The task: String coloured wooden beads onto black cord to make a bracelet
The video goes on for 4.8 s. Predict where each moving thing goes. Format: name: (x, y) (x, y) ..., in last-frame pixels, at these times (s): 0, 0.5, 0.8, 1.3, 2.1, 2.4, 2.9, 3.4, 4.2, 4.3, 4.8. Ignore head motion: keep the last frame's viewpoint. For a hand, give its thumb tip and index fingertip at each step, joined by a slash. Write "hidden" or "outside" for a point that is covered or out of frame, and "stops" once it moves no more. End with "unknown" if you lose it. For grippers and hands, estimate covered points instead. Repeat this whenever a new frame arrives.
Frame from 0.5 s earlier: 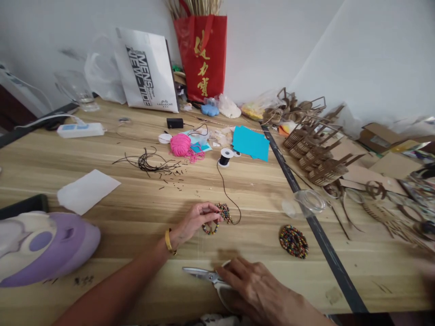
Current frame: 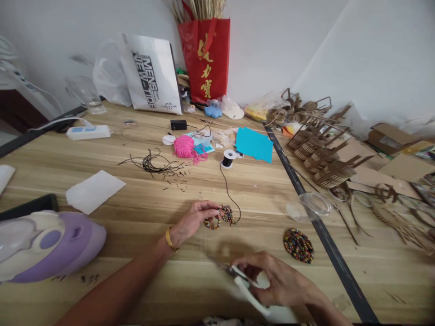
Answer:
white-handled scissors: (237, 273) (243, 247) (245, 242) (242, 237) (231, 228) (232, 228) (233, 228) (235, 226) (231, 219) (230, 216) (225, 210)
multicoloured bead bracelet: (213, 221) (214, 220) (214, 219) (214, 218) (215, 222) (215, 222) (215, 222) (215, 220) (214, 216) (213, 216) (211, 210)
left hand: (220, 213)/(220, 210) (220, 211)/(216, 209) (219, 210)/(216, 209) (219, 210)/(216, 209) (221, 216)/(220, 214) (222, 216)/(220, 214) (222, 217)/(222, 213) (220, 212)/(220, 208) (220, 211)/(219, 208) (219, 210)/(218, 206) (214, 204)/(213, 201)
right hand: (251, 293)/(232, 275) (245, 278)/(235, 241) (246, 276)/(237, 239) (240, 257)/(234, 234) (229, 245)/(227, 221) (229, 245)/(227, 220) (230, 243)/(228, 221) (236, 240)/(236, 216) (234, 229)/(231, 209) (233, 226)/(230, 207) (229, 218)/(225, 202)

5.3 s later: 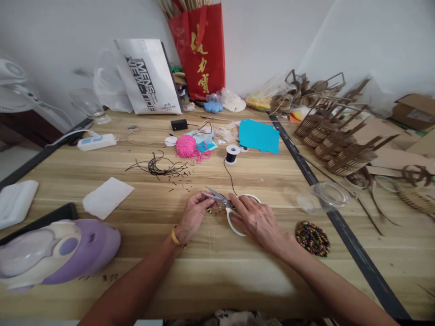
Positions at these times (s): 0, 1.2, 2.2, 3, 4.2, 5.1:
white-handled scissors: (230, 206) (236, 251) stops
multicoloured bead bracelet: (213, 207) (208, 198) (231, 220) (316, 236) hidden hidden
black cord from spool: (232, 186) (232, 186) (232, 186) (232, 186) (233, 176) (245, 193)
left hand: (216, 200)/(215, 197) (207, 192)/(206, 187) (234, 220)/(232, 212) (231, 213)/(231, 210) (211, 192)/(211, 195) (237, 208)/(239, 202)
right hand: (234, 213)/(229, 197) (242, 259)/(232, 247) (231, 223)/(230, 218) (321, 231)/(318, 231) (226, 194)/(224, 194) (279, 175)/(276, 174)

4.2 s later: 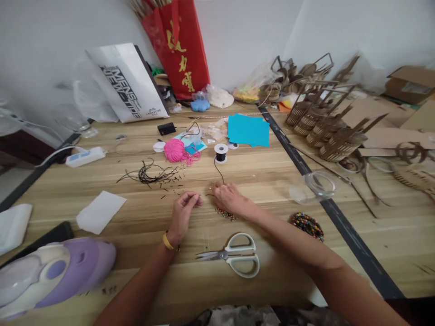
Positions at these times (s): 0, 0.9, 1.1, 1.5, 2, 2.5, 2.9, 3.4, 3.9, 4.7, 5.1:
black cord from spool: (222, 177) (233, 193) (235, 186) (231, 180) (233, 183) stops
left hand: (200, 196)/(201, 198) (228, 209)/(230, 202) (233, 216)/(235, 202) (236, 223)/(239, 199) (231, 219)/(238, 202) (228, 211)/(236, 205) (230, 214)/(237, 209) (229, 210)/(234, 209) (224, 205)/(230, 207) (217, 205)/(222, 203) (217, 206)/(222, 203)
right hand: (217, 195)/(216, 195) (265, 172)/(263, 170) (259, 183)/(256, 183) (236, 194)/(233, 197) (234, 197)/(231, 200) (232, 199)/(229, 202) (230, 202)/(226, 205) stops

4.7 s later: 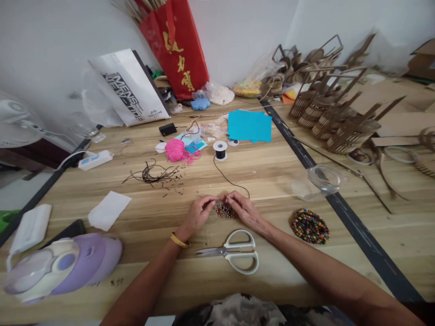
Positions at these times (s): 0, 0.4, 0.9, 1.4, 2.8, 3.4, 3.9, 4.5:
left hand: (215, 202)/(221, 201) (216, 204)/(220, 200) (211, 199)/(216, 197) (214, 203)/(216, 189) (216, 181)/(213, 170) (215, 206)/(220, 200) (213, 214)/(217, 209) (213, 212)/(216, 212)
right hand: (229, 200)/(224, 203) (228, 201)/(224, 203) (228, 201)/(224, 204) (228, 200)/(224, 204) (228, 200)/(227, 206) (236, 192)/(234, 195) (234, 198)/(233, 196) (231, 204)/(231, 207)

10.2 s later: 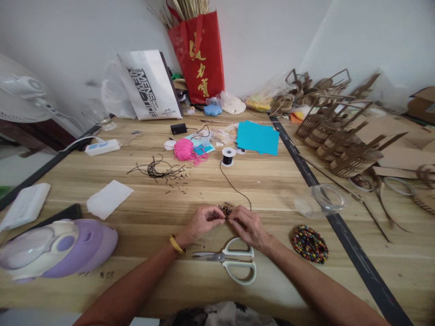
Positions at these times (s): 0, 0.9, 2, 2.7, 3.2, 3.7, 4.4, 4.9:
left hand: (225, 222)/(224, 220) (226, 221)/(226, 220) (227, 225)/(224, 223) (227, 226)/(224, 227) (213, 234)/(212, 240) (206, 246)/(202, 253) (177, 183)/(181, 184) (220, 198)/(220, 201)
right hand: (231, 221)/(229, 224) (231, 221)/(229, 223) (229, 224)/(227, 224) (228, 233)/(229, 228) (230, 227)/(228, 228) (230, 225)/(229, 226) (250, 202)/(248, 203) (264, 198)/(261, 195)

